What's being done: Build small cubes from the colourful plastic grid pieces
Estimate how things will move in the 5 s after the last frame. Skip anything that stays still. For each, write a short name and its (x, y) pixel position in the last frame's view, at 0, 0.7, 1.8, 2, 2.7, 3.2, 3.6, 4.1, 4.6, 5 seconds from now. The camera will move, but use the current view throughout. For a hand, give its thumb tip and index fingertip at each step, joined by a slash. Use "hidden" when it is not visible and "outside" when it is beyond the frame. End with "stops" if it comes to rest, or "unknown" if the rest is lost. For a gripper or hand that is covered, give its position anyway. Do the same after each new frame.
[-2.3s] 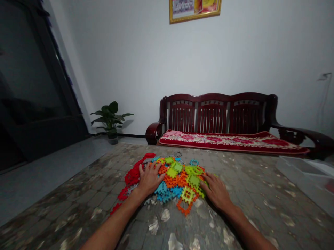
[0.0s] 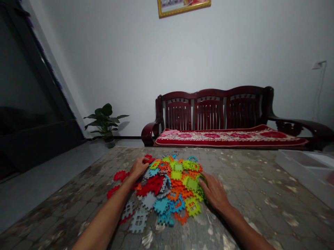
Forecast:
pile of colourful plastic grid pieces: (162, 186) (160, 187) (157, 187) (158, 187) (158, 187) (154, 189) (149, 190) (149, 191) (148, 191) (147, 190)
left hand: (147, 164)/(149, 162) (193, 177)/(191, 171) (146, 177)/(149, 175) (157, 164)/(158, 165) (176, 156)/(174, 153) (166, 160)/(166, 157) (156, 162)/(157, 159) (198, 163)/(195, 156) (185, 169)/(185, 163) (165, 167)/(167, 161)
right hand: (201, 181)/(199, 175) (206, 176)/(201, 169) (202, 182)/(198, 178) (202, 180)/(198, 177) (202, 181)/(197, 178) (202, 181)/(198, 179) (202, 179)/(198, 177) (210, 173)/(205, 171) (208, 177)/(204, 174) (208, 178)/(204, 174)

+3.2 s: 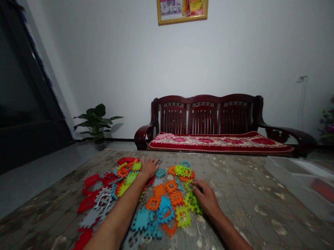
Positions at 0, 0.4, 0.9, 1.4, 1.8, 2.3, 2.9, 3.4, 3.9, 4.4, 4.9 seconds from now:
pile of colourful plastic grid pieces: (144, 196) (139, 197) (139, 198) (137, 198) (136, 197) (131, 200) (125, 197) (123, 199) (118, 197) (116, 200) (125, 192)
left hand: (158, 165)/(159, 162) (148, 167)/(150, 164) (191, 168)/(189, 161) (178, 174)/(178, 168) (157, 172)/(159, 166) (188, 203)/(184, 187) (156, 193)/(162, 184) (217, 216)/(212, 193) (184, 193)/(185, 183) (141, 185)/(145, 172) (72, 216)/(60, 213)
right hand: (194, 188)/(190, 185) (194, 186)/(190, 183) (202, 179)/(197, 177) (200, 183)/(196, 180) (201, 184)/(196, 180) (202, 184)/(197, 180) (201, 184)/(197, 181) (216, 177)/(209, 173) (213, 179)/(208, 175) (213, 180)/(209, 176) (211, 182)/(208, 177)

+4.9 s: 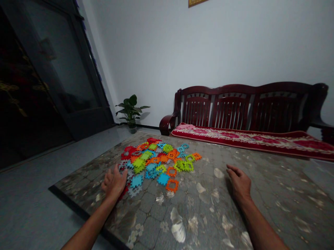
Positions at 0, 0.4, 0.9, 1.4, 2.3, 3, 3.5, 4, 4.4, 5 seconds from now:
pile of colourful plastic grid pieces: (154, 163) (156, 162) (154, 161) (150, 160) (146, 159) (146, 161) stops
left hand: (124, 169)/(117, 166) (137, 163)/(131, 157) (179, 187)/(182, 169) (165, 169)/(172, 164) (191, 162)/(192, 157) (189, 151)/(186, 147) (182, 153)/(178, 152) (199, 185)/(199, 175) stops
right hand: (229, 170)/(227, 166) (228, 170)/(226, 167) (228, 170)/(225, 167) (227, 170)/(223, 167) (226, 170)/(221, 167) (225, 170)/(221, 167) (227, 170)/(222, 166) (221, 171)/(220, 169) (219, 169)/(217, 169) (219, 169)/(218, 169)

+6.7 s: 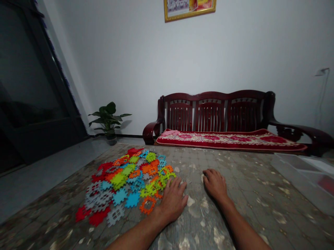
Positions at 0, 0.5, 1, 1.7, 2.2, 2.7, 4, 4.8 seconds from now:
pile of colourful plastic grid pieces: (124, 181) (125, 182) (128, 181) (140, 181) (144, 181) (147, 183) (155, 182) (171, 189)
left hand: (187, 195)/(186, 184) (170, 178)/(172, 169) (170, 170)/(166, 165) (155, 182)/(155, 172) (159, 184)/(158, 177) (172, 160)/(170, 155) (163, 152)/(159, 149) (179, 162)/(175, 159)
right hand: (206, 176)/(203, 173) (206, 176)/(203, 173) (206, 177)/(202, 173) (219, 170)/(215, 166) (223, 173)/(218, 169) stops

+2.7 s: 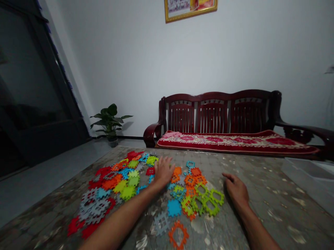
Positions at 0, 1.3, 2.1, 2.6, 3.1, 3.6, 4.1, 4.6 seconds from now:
pile of colourful plastic grid pieces: (146, 191) (155, 189) (172, 196) (206, 213) (215, 217) (214, 215) (214, 214) (212, 203)
left hand: (173, 165)/(171, 159) (164, 155)/(160, 153) (181, 166)/(176, 164) (211, 175)/(207, 171) outside/(201, 202) (206, 232)/(204, 201) outside/(204, 217) outside/(214, 223)
right hand: (227, 180)/(222, 174) (226, 180)/(221, 176) (226, 179)/(220, 175) (226, 177)/(221, 172) (227, 176)/(222, 171) (227, 176)/(220, 172) (238, 215)/(228, 181) outside/(224, 210)

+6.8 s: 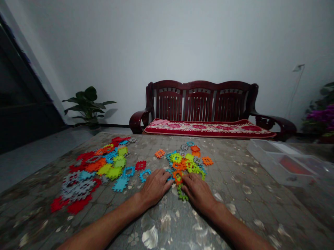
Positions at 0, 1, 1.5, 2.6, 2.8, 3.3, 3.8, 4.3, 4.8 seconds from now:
solid blue plastic grid piece: (170, 174) (173, 163) (173, 158) stops
left hand: (172, 179)/(170, 181) (172, 156)/(172, 162) (172, 162)/(174, 159) (174, 168)/(176, 166) (171, 169)/(176, 163) (172, 176)/(175, 167) (172, 175)/(175, 167) (172, 176)/(175, 167) (171, 173)/(173, 163)
right hand: (184, 187)/(181, 184) (190, 187)/(184, 180) (189, 187)/(186, 185) (194, 182)/(193, 185) (194, 182)/(193, 186) (193, 185)/(191, 188) (194, 185)/(192, 188) (191, 184)/(193, 189) (196, 161)/(194, 163)

